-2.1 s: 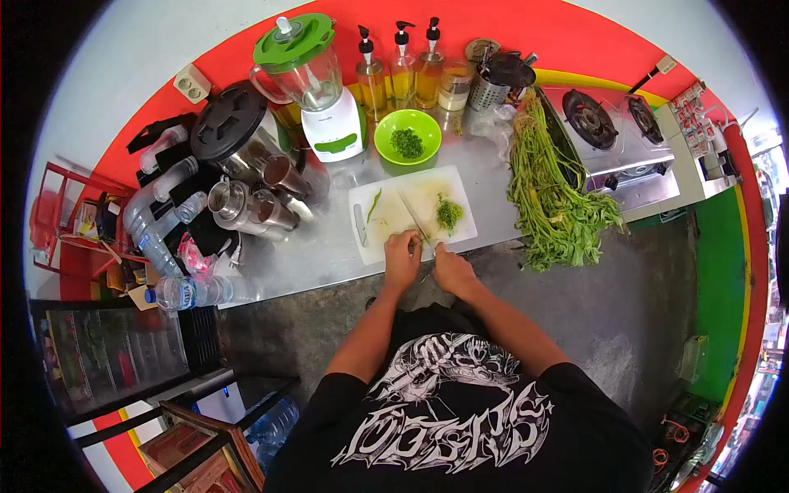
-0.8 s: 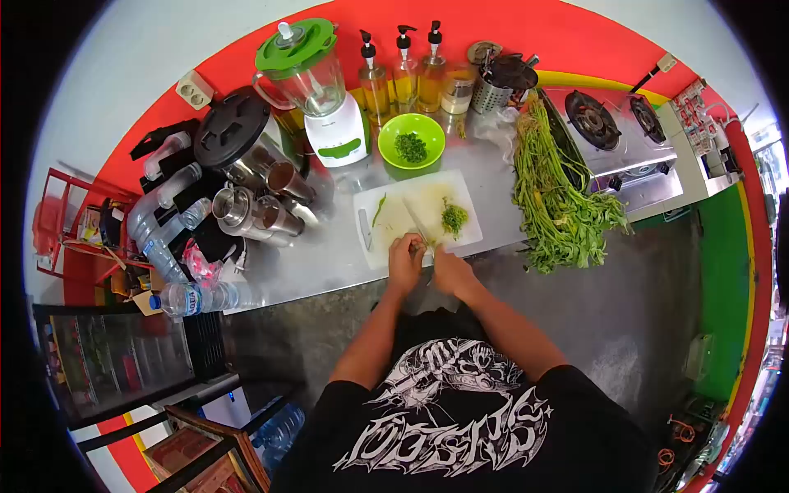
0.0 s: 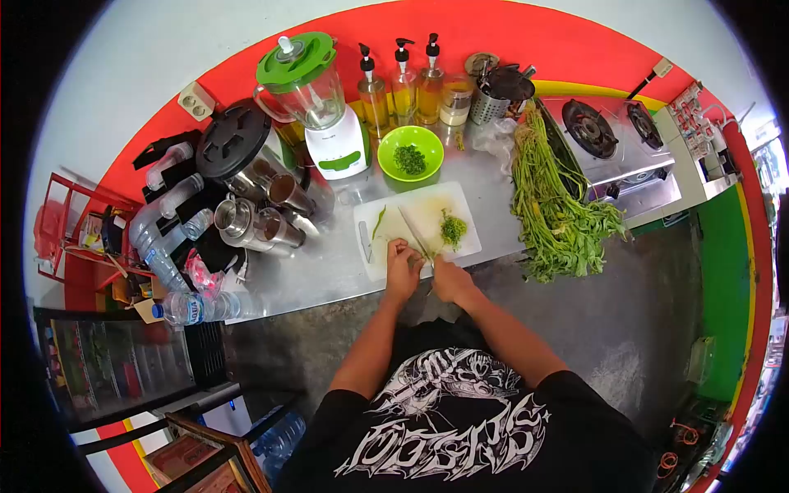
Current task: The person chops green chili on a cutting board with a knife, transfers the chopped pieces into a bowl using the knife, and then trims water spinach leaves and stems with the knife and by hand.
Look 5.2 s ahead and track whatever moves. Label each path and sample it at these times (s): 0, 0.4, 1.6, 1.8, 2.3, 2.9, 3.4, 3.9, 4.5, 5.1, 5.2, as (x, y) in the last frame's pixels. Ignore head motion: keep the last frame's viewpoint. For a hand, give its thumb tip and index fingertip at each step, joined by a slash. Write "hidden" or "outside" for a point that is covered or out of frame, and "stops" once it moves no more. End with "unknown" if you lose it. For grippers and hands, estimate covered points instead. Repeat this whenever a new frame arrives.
kitchen knife: (415, 237) (416, 238) (417, 238) (425, 238) (441, 228) (422, 237) (426, 239) (426, 239) (423, 236) stops
right hand: (435, 283)/(442, 264) (435, 283)/(443, 269) (434, 282)/(441, 269) (447, 283)/(452, 269) (461, 272)/(465, 262) (441, 283)/(447, 269) (446, 284)/(450, 271) (445, 281)/(448, 272) (439, 283)/(445, 269) stops

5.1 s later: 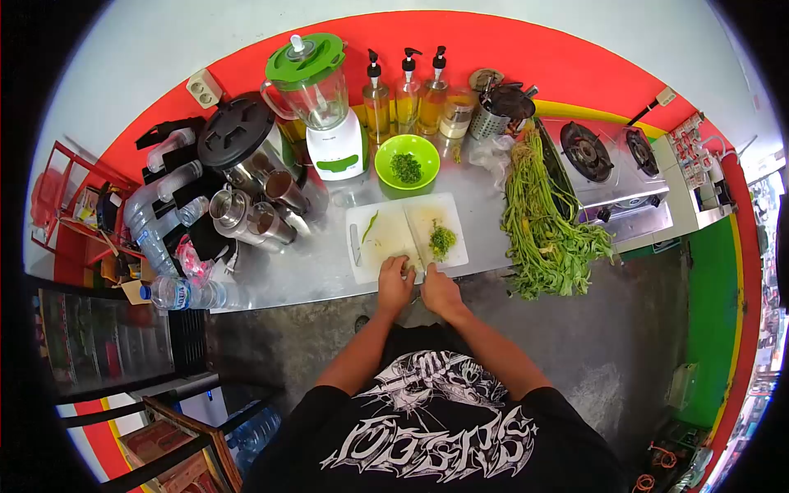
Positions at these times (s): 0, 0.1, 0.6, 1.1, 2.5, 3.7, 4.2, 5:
kitchen knife: (414, 238) (412, 239) (428, 238) (415, 243) (385, 255) (422, 249) stops
long green chili: (369, 226) (369, 226) (369, 226) (369, 226) (323, 276) (342, 271) (352, 261) (385, 259)
left hand: (410, 269)/(408, 262) (409, 270)/(407, 261) (409, 271)/(409, 262) (413, 279)/(416, 261) (321, 290)/(321, 289) (350, 275)/(352, 271) (349, 263)/(353, 261) (383, 264)/(359, 241)
right hand: (425, 285)/(433, 274) (423, 288)/(432, 277) (435, 282)/(444, 270) (426, 286)/(432, 273) (403, 288)/(412, 286) (441, 281)/(446, 280) (443, 279)/(450, 282) (436, 284)/(445, 284)

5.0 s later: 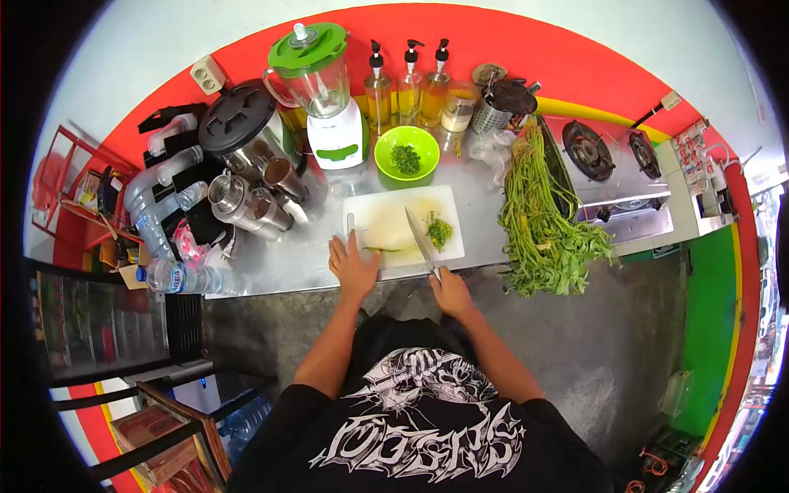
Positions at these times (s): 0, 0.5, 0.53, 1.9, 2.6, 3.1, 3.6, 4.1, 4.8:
kitchen knife: (420, 240) (424, 239) (423, 239) (415, 231) (411, 228) (412, 232) stops
left hand: (378, 254)/(356, 230) (385, 252)/(335, 236) (386, 252)/(335, 236) (388, 253)/(337, 242) unknown
right hand: (431, 277)/(440, 277) (426, 274)/(436, 274) (426, 274)/(437, 273) (418, 266)/(431, 257) (416, 266)/(428, 261) (414, 273)/(423, 264) stops

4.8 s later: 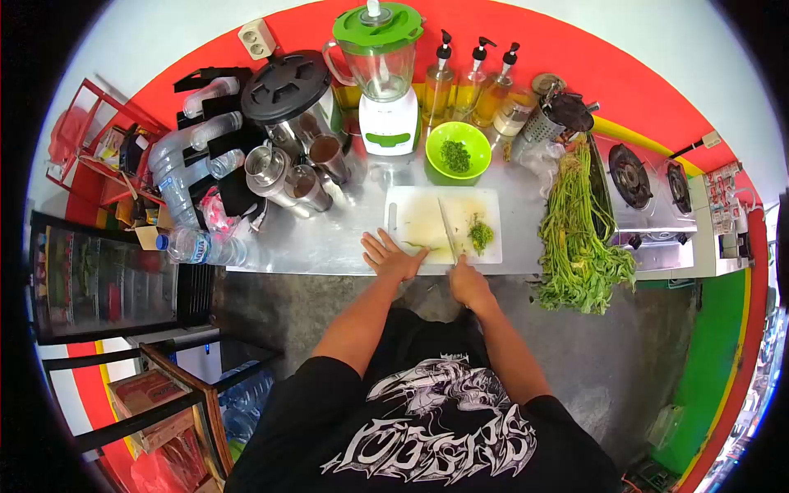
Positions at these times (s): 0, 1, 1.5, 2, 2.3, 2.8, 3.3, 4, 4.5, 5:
kitchen knife: (449, 232) (445, 236) (443, 234) (441, 231) (439, 232) (436, 231) (434, 230) (431, 231) stops
right hand: (452, 273)/(463, 268) (450, 279)/(461, 273) (446, 273)/(456, 269) (445, 268)/(457, 264) (443, 271)/(454, 269) (437, 266)/(451, 263) (436, 268)/(448, 264) (432, 269)/(445, 267) stops

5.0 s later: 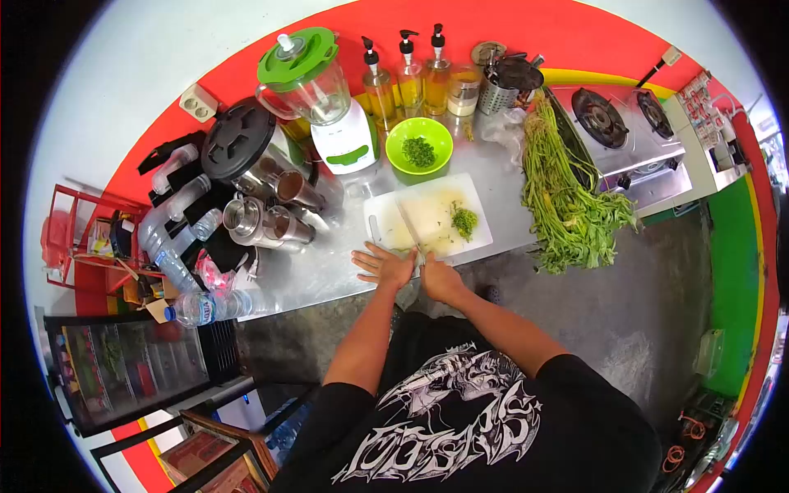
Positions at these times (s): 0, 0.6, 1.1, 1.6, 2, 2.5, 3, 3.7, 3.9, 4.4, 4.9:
kitchen knife: (411, 229) (446, 223) (417, 233) (425, 228) (423, 230) (419, 228) (418, 227) (415, 227) stops
right hand: (422, 270)/(432, 264) (451, 257)/(462, 251) (428, 272)/(439, 265) (434, 267)/(445, 261) (431, 268)/(441, 264) (430, 265)/(440, 260) (429, 263)/(440, 258) (426, 263)/(437, 259) stops

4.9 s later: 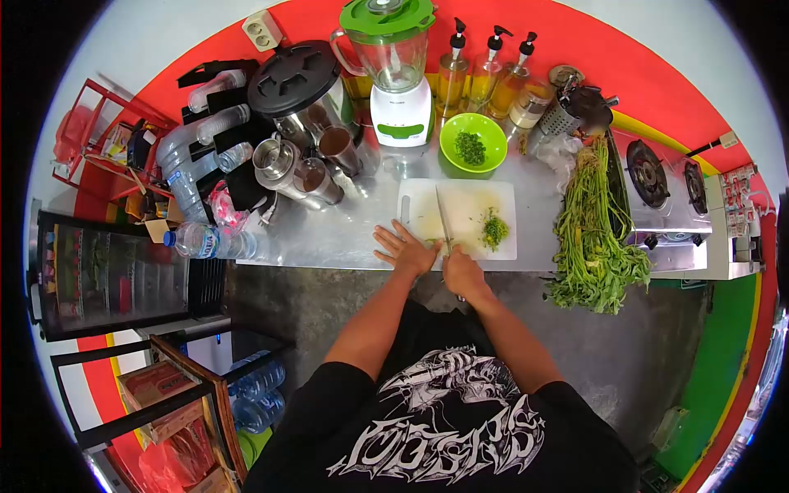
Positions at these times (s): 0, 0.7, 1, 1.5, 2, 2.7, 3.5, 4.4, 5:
kitchen knife: (444, 221) (446, 217) (481, 219) (450, 220) (447, 222) (445, 220) (442, 223) (437, 217) (437, 224)
right hand: (444, 258)/(455, 257) (449, 261)/(457, 254) (472, 258)/(482, 255) (448, 261)/(458, 258) (448, 261)/(457, 258) (443, 255)/(454, 253) (441, 258)/(453, 257) (442, 255)/(452, 250) (441, 261)/(451, 257)

